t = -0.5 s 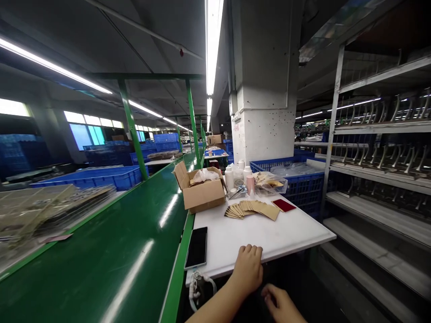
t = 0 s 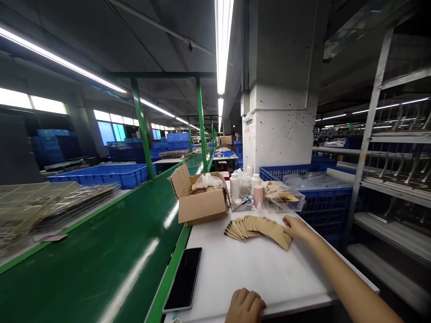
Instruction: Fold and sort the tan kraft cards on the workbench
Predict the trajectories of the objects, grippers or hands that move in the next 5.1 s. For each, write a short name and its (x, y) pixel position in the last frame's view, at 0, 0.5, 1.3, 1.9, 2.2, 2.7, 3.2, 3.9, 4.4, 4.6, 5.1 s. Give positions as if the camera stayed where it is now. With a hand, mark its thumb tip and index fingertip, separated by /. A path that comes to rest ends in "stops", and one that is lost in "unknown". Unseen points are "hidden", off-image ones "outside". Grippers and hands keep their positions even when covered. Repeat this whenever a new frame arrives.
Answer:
tan kraft card stack: (281, 237) (279, 237) (261, 230) (264, 234) (265, 236) (264, 234) (261, 232) (255, 223) (254, 223) (254, 221) (260, 220)
tan kraft card: hidden hidden hidden hidden hidden hidden (277, 230) (278, 235) (277, 231) (272, 226) (267, 226)
left hand: (258, 314)/(262, 310) (259, 277)/(265, 272) (260, 220)/(261, 221) (262, 221)/(263, 224) (262, 222)/(262, 226) (260, 222)/(263, 225) (256, 224)/(258, 223) (251, 222)/(253, 218) (250, 222)/(249, 212) (250, 222)/(255, 218) (262, 225)/(264, 218)
right hand: (286, 231)/(284, 223) (284, 240)/(279, 219) (261, 219)/(255, 211) (264, 217)/(259, 214) (264, 217)/(261, 218) (261, 220)/(264, 215) (271, 214)/(269, 209) (278, 228)/(277, 224) (277, 216)/(275, 217) (272, 213)/(271, 213) (269, 213)/(267, 214)

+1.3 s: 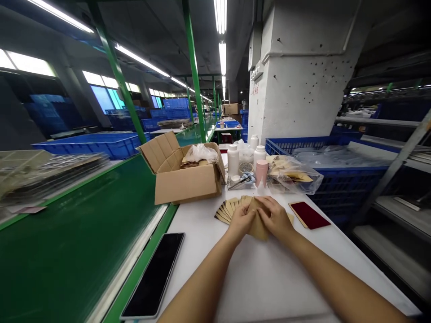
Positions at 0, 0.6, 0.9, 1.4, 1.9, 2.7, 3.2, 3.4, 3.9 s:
tan kraft card stack: (259, 221) (263, 226) (263, 230) (261, 226) (259, 221) (251, 210) (251, 210) (250, 207) (258, 207)
tan kraft card: hidden hidden hidden hidden (281, 222) (281, 225) (280, 222) (275, 217) (268, 220)
left hand: (258, 210)/(260, 210) (262, 212)/(263, 214) (261, 212)/(261, 217) (259, 211)/(262, 214) (252, 212)/(256, 210) (246, 210)/(249, 204) (245, 209)/(245, 196) (245, 209)/(253, 204) (261, 216)/(265, 206)
right hand: (260, 208)/(253, 197) (264, 205)/(258, 200) (264, 206)/(260, 207) (261, 208)/(264, 201) (274, 200)/(273, 192) (281, 215)/(281, 210) (282, 202)/(280, 203) (276, 199)/(274, 199) (272, 201)/(269, 201)

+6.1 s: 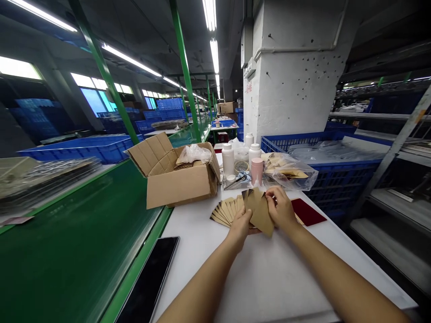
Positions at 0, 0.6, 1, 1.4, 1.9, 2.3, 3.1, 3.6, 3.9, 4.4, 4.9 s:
tan kraft card stack: (252, 204) (257, 213) (257, 213) (255, 213) (243, 202) (241, 202) (257, 212) (242, 201) (238, 199) (241, 200) (248, 201)
tan kraft card: (263, 216) (266, 219) (265, 220) (264, 218) (247, 202) (245, 202) hidden hidden hidden hidden hidden
tan kraft card: hidden hidden hidden hidden (268, 213) (271, 214) (268, 219) (247, 201) (242, 199) (246, 201) hidden
left hand: (251, 210)/(255, 205) (256, 210)/(260, 208) (258, 212)/(261, 210) (257, 211)/(257, 207) (241, 206)/(238, 198) (242, 209)/(239, 199) (261, 216)/(262, 211) (238, 205)/(238, 199) (238, 206)/(235, 197) (241, 207)/(238, 199) (245, 208)/(246, 202)
right hand: (269, 196)/(267, 197) (266, 199)/(264, 198) (265, 200)/(261, 200) (265, 199)/(262, 199) (269, 202)/(265, 196) (268, 198)/(266, 200) (265, 197)/(264, 196) (270, 197)/(267, 192) (263, 203)/(257, 198) (265, 204)/(263, 199) (268, 196)/(267, 193)

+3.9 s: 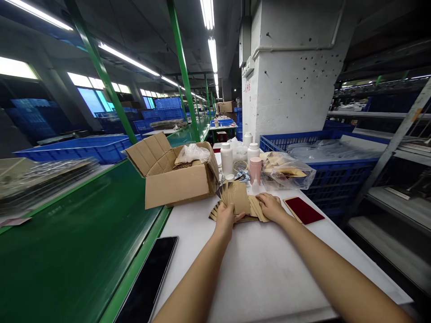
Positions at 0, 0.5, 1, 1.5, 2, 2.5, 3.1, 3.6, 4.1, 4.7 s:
tan kraft card stack: (237, 198) (240, 200) (247, 200) (254, 207) (255, 210) (255, 210) (256, 212) (256, 212) stops
tan kraft card: (262, 210) (266, 213) (261, 211) (262, 210) (262, 214) (262, 214) (264, 215) (264, 216) (263, 216) (262, 219)
left hand: (236, 205)/(233, 196) (240, 206)/(237, 199) (244, 207)/(245, 202) (252, 206)/(256, 206) (257, 215)/(256, 207) (257, 217)/(258, 208) (257, 216)/(258, 209) (258, 217)/(258, 208) (257, 218)/(259, 208) (256, 221)/(259, 212)
right hand: (262, 202)/(256, 197) (264, 203)/(262, 198) (266, 195)/(266, 192) (268, 193)/(268, 192) (266, 197)/(259, 189) (265, 196)/(259, 189) (265, 196)/(260, 191) (265, 196)/(261, 193) (265, 196)/(262, 193) (267, 197)/(266, 197)

